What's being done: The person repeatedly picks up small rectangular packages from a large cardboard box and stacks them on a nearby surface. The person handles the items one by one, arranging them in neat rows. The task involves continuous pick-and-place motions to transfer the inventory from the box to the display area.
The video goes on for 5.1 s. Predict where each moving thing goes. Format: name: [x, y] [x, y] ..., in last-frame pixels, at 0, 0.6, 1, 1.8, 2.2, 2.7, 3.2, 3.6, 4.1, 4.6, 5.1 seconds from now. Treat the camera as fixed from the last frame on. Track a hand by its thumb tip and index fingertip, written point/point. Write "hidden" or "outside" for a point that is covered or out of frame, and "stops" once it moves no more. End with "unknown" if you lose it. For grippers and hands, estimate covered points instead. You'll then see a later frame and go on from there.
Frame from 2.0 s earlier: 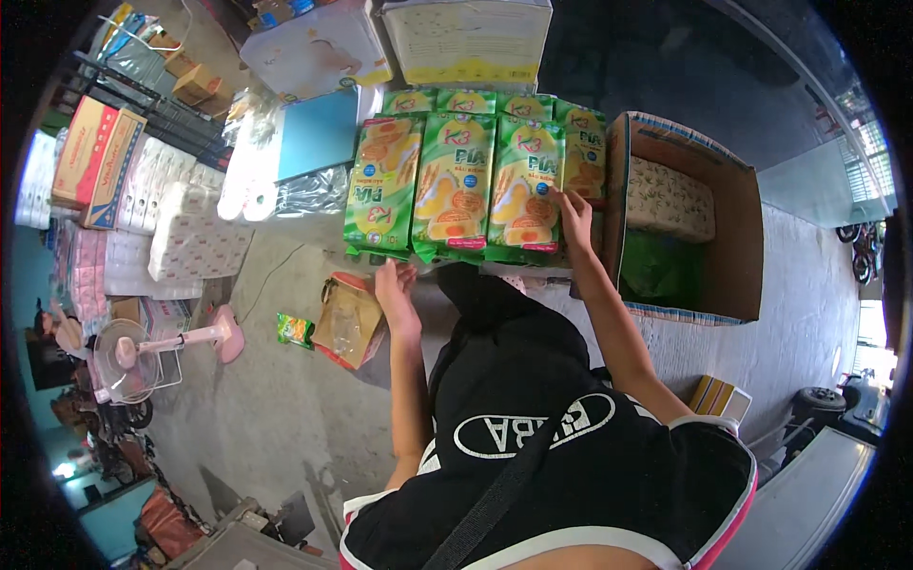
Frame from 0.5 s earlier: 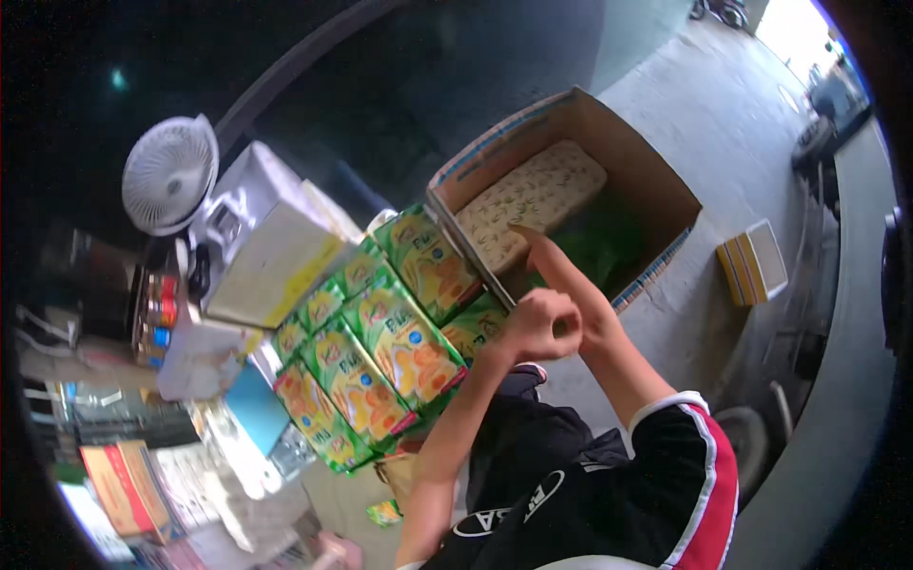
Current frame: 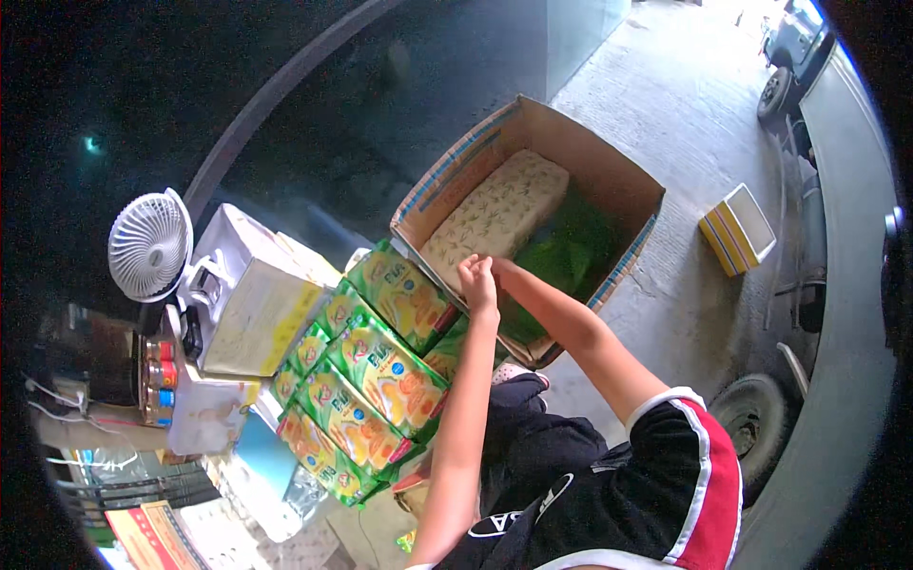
bamboo-print toilet paper pack: [498, 218] [496, 211] [529, 177] [349, 437] [351, 429] [312, 411] [286, 356] [294, 328] stops
green Pia cake packet: [389, 370] [389, 370] [389, 370] [389, 370] [389, 370] [389, 370] [389, 370] [389, 370] [389, 370] [396, 372] [423, 400]
left hand: [486, 257]/[475, 255] [498, 257]/[478, 250] [516, 314]/[514, 301] [443, 502]/[356, 484] [338, 507]/[338, 498] [297, 473]/[280, 477] [250, 436]/[240, 446] [280, 403]/[263, 413] [257, 431]/[259, 420] [341, 500]/[342, 494] [361, 479]/[348, 488]
right hand: [462, 265]/[466, 273] [491, 228]/[491, 241] [576, 177]/[555, 181] [476, 470]/[446, 440] [489, 320]/[494, 317] [402, 270]/[405, 262] [405, 283]/[393, 228] [386, 265]/[384, 229] [397, 272]/[383, 244] [422, 371]/[448, 353] [447, 371]/[469, 369]

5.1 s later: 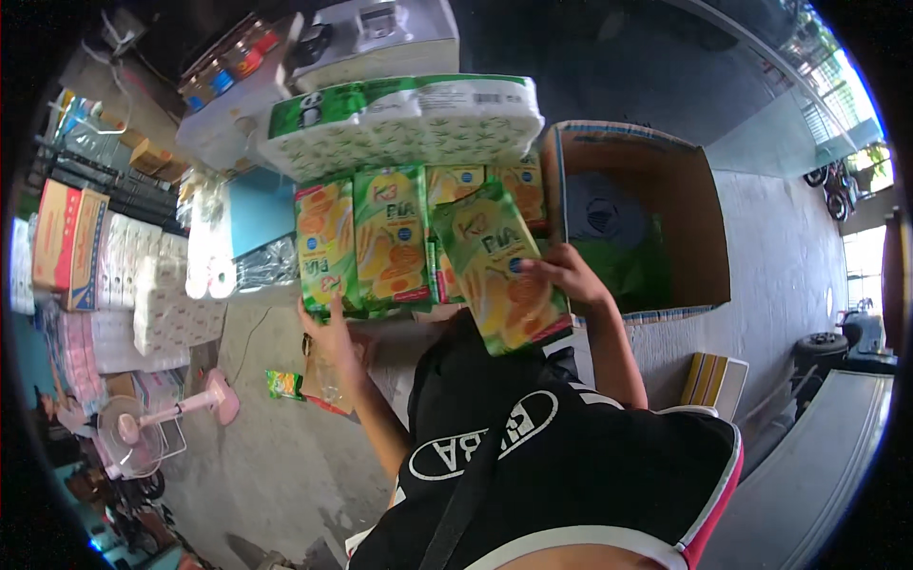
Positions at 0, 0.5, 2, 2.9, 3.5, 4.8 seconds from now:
green Pia cake packet: [499, 268] [643, 203] [568, 209] stops
green Pia cake packet: [327, 248] [333, 243] [627, 331] [583, 210] [599, 206] [596, 207]
green Pia cake packet: [392, 238] [392, 238] [392, 238] [392, 238] [369, 244] [669, 197]
left hand: [328, 296]/[305, 296] [319, 304]/[325, 301] [608, 389]/[606, 383] [597, 281]/[587, 261] [383, 281]/[345, 282] [675, 223]/[662, 223]
right hand: [526, 263]/[535, 277] [642, 208]/[639, 217] [627, 350]/[621, 321] [581, 239]/[585, 211] [600, 241]/[597, 218] [686, 219]/[684, 208]

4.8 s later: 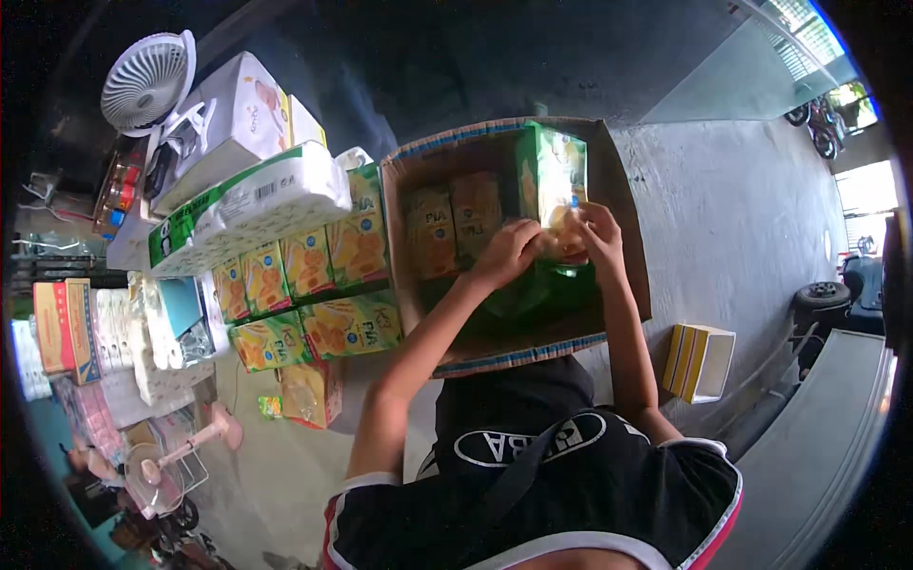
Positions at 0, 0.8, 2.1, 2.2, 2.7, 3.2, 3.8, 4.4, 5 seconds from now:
green Pia cake packet: [553, 195] [523, 204] stops
green Pia cake packet: [271, 342] [271, 342] [263, 366] [244, 379] [481, 225] [571, 212] [561, 200] stops
green Pia cake packet: [351, 325] [351, 325] [351, 325] [351, 325] [351, 325] [351, 325] [351, 325] [350, 321] [315, 349]
left hand: [548, 236]/[538, 235] [520, 256]/[518, 252] [263, 377]/[265, 373] [252, 400]/[252, 392] [459, 267]/[461, 265] [522, 218]/[519, 217] [513, 269]/[512, 261] [330, 344]/[342, 349] [310, 364]/[315, 367]
right hand: [575, 221]/[579, 203] [529, 246]/[524, 223] [344, 372]/[354, 365] [334, 389]/[339, 370] [516, 286]/[545, 220] [547, 240]/[565, 219] [601, 212]/[585, 205] [362, 349]/[335, 310] [352, 377]/[323, 346]

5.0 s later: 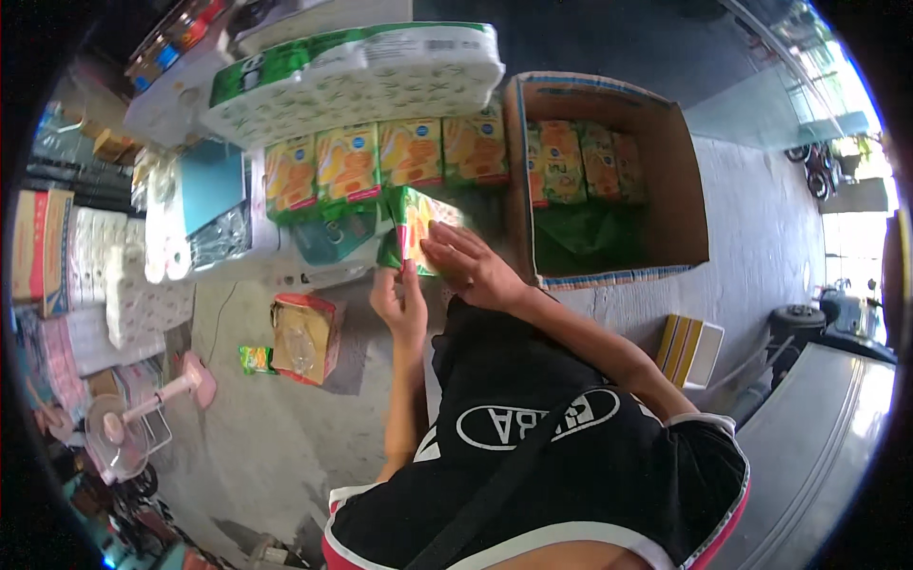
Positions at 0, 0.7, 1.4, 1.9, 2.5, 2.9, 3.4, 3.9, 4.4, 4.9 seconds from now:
green Pia cake packet: [435, 235] [623, 186] [568, 232] [556, 224] [594, 222] [579, 236] [563, 237] stops
green Pia cake packet: [475, 145] [475, 145] [475, 145] [475, 145] [475, 145] [475, 145] [475, 145] [473, 145] [478, 179] [456, 308]
left hand: [407, 261]/[408, 269] [605, 153]/[589, 169] [564, 257]/[550, 238] [548, 271]/[560, 257] [572, 246]/[568, 229] [512, 263]/[503, 249] [433, 221]/[431, 230] [468, 175]/[462, 192] [471, 226]/[478, 230] [396, 331]/[397, 319]
right hand: [446, 287]/[428, 242] [600, 211]/[603, 178] [554, 237]/[552, 242] [540, 229]/[534, 238] [552, 250]/[545, 261] [588, 238]/[598, 238] [565, 234]/[571, 223] [489, 284]/[485, 286] [495, 242]/[493, 230] [483, 241]/[490, 206]

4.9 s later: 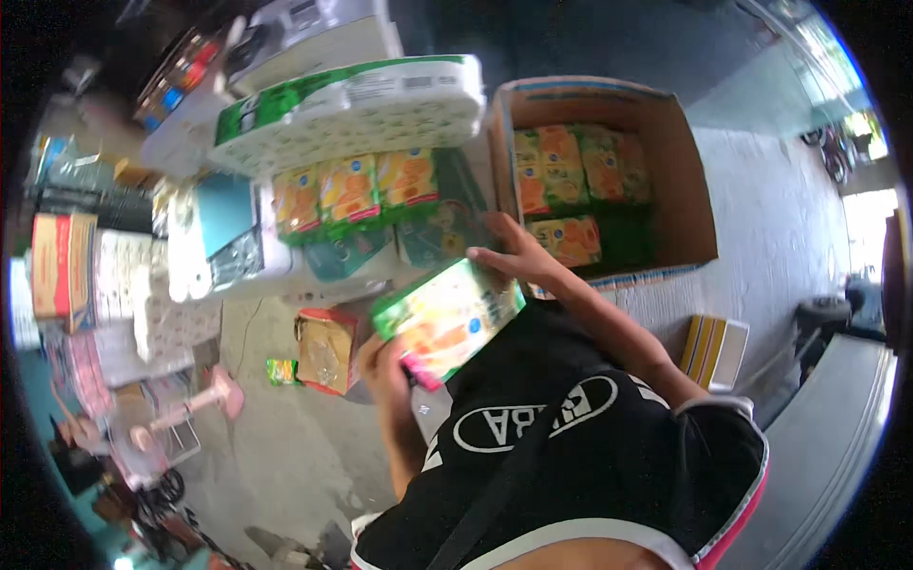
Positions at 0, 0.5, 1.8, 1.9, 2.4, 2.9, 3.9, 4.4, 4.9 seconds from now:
green Pia cake packet: [449, 319] [677, 199] [629, 234] stops
green Pia cake packet: [407, 180] [407, 180] [407, 180] [407, 180] [424, 173] [413, 178] [452, 251] [549, 174] [556, 216]
left hand: [394, 342]/[396, 332] [585, 190]/[594, 200] [365, 227]/[376, 231] [358, 226]/[369, 232] [414, 283]/[418, 291] [380, 274]/[389, 275] [396, 271]/[409, 268] [535, 149]/[488, 114] [556, 209]/[546, 179]
right hand: [473, 254]/[483, 219] [721, 173]/[758, 153] [573, 207]/[574, 213] [526, 184]/[526, 195] [424, 193]/[433, 204] [410, 186]/[406, 203] [509, 263]/[509, 268] [596, 264]/[592, 269] [570, 247]/[577, 256]

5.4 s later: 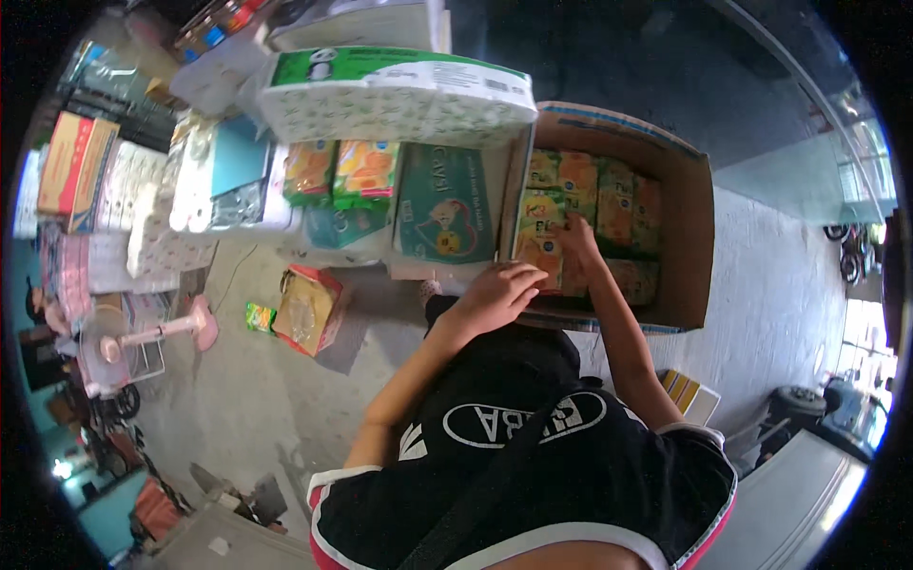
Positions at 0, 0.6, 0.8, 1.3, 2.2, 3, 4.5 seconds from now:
green Pia cake packet: [541, 239] [512, 230] stops
green Pia cake packet: [365, 171] [365, 171] [365, 172] [374, 169] [376, 168] [356, 173] [402, 217]
green Pia cake packet: [310, 170] [310, 170] [310, 170] [310, 170] [309, 171] [273, 228] [319, 219]
left hand: [537, 293]/[543, 278] [345, 223]/[351, 237] [357, 200]/[352, 217] [359, 208]/[346, 199] [319, 182]/[334, 198] [280, 252]/[289, 275] [330, 255]/[349, 275]
right hand: [549, 229]/[557, 220] [546, 204]/[555, 192] [433, 234]/[439, 222] [404, 184]/[409, 193] [404, 174]/[404, 183] [387, 144]/[383, 160] [435, 252]/[440, 262]

